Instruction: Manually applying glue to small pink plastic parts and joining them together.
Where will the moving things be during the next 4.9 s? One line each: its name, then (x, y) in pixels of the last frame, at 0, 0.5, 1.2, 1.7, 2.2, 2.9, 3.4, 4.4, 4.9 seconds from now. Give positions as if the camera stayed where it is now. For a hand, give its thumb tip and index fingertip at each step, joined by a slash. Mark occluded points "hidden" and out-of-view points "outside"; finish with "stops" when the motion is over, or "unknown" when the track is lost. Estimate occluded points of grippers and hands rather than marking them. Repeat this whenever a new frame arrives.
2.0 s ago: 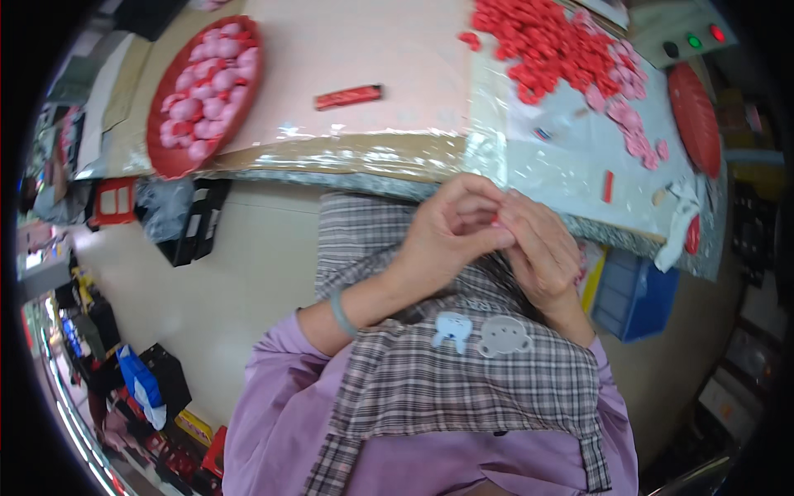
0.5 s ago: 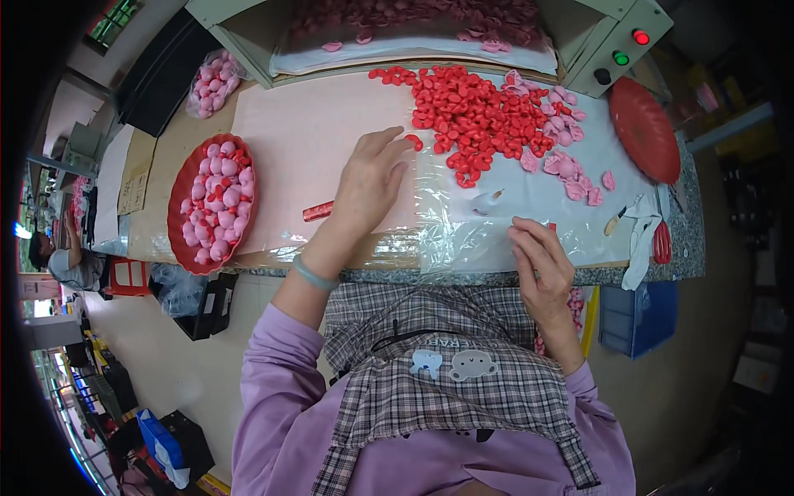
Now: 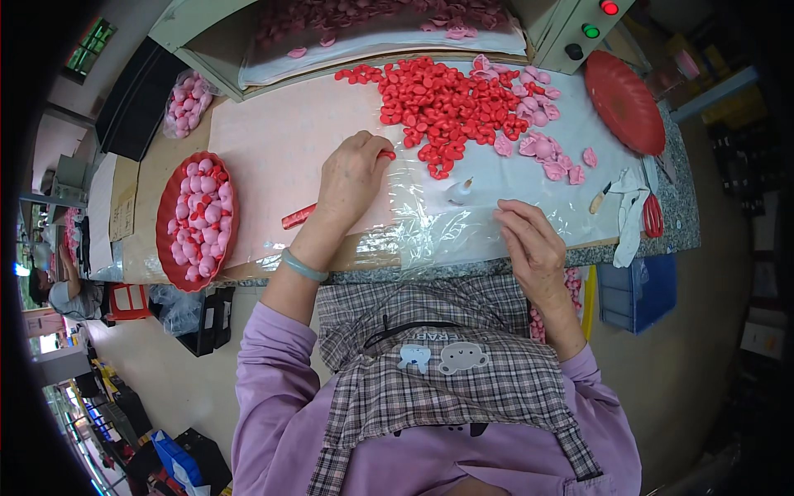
small red plastic feet piece: (387, 154) (398, 189) (416, 194) (416, 194) (416, 194) (416, 194) (416, 194) (401, 229) (396, 235)
handful of pink plastic parts: hidden hidden hidden hidden hidden (372, 173) (373, 186) (345, 188) (345, 188)
left hand: (382, 159)/(387, 149) (398, 195)/(403, 185) (331, 51)/(304, 34) (380, 24)/outside (350, 16)/(337, 7) (376, 178)/(371, 169) (367, 188)/(375, 170) (363, 262)/(365, 246) (361, 254)/(364, 239)
right hand: (510, 228)/(502, 212) (482, 212)/(480, 179) (495, 208)/(487, 193) (496, 211)/(489, 196) (494, 211)/(488, 198) (497, 202)/(490, 192) (504, 204)/(496, 192) (418, 234)/(409, 215) (413, 234)/(401, 225)

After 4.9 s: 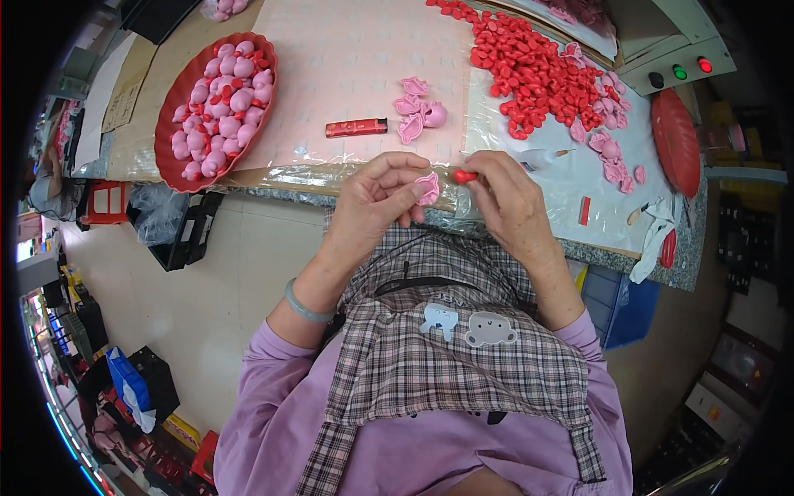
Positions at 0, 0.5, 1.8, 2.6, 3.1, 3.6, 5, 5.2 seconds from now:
small red plastic feet piece: (465, 176) (470, 200) (476, 206) (483, 216) (489, 227) (489, 235) (485, 220) (483, 221)
pink plastic half shell: (427, 188) (455, 195) (460, 200) (467, 210) (475, 213) (487, 219) (493, 205) (490, 206)
translucent glue bottle: (537, 159) (537, 159) (537, 159) (537, 159) (537, 159) (537, 159) (577, 209) (584, 220)
left hand: (421, 185)/(427, 169) (453, 207)/(463, 179) (458, 209)/(461, 194) (466, 218)/(467, 204) (472, 223)/(479, 194) (478, 241)/(491, 203) (477, 224)/(491, 181) (476, 224)/(489, 181)
right hand: (480, 181)/(472, 167) (486, 202)/(482, 188) (480, 219)/(478, 201) (478, 225)/(487, 207) (484, 228)/(495, 210) (486, 235)/(497, 220) (575, 211)/(585, 170) (588, 224)/(606, 172)

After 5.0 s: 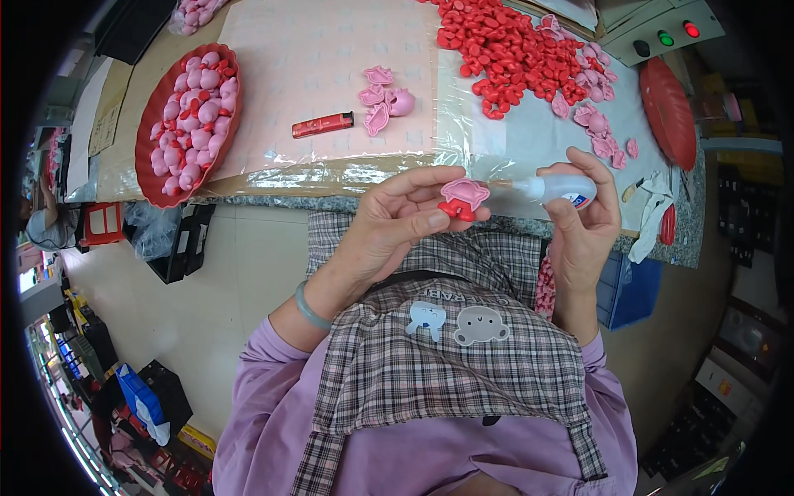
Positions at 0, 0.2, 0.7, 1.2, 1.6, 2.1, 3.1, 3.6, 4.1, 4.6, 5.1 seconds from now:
translucent glue bottle: (558, 190) (565, 201) (545, 219) (536, 221) (531, 223) (528, 225) (535, 224) (531, 222) (535, 218) stops
right hand: (557, 192)/(566, 146) (571, 205)/(589, 146) (551, 232)/(591, 160) (527, 235)/(569, 168) (528, 236)/(568, 164) (515, 239)/(556, 175) (534, 234)/(572, 167) (528, 235)/(568, 168) unknown

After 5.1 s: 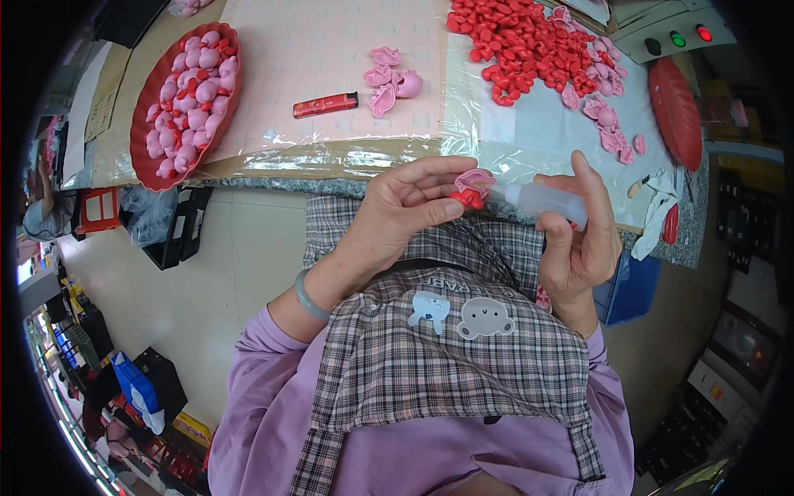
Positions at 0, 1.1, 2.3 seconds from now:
translucent glue bottle: (548, 203) (553, 186) hidden
right hand: (537, 212)/(572, 159) (566, 185)/(570, 143) unknown

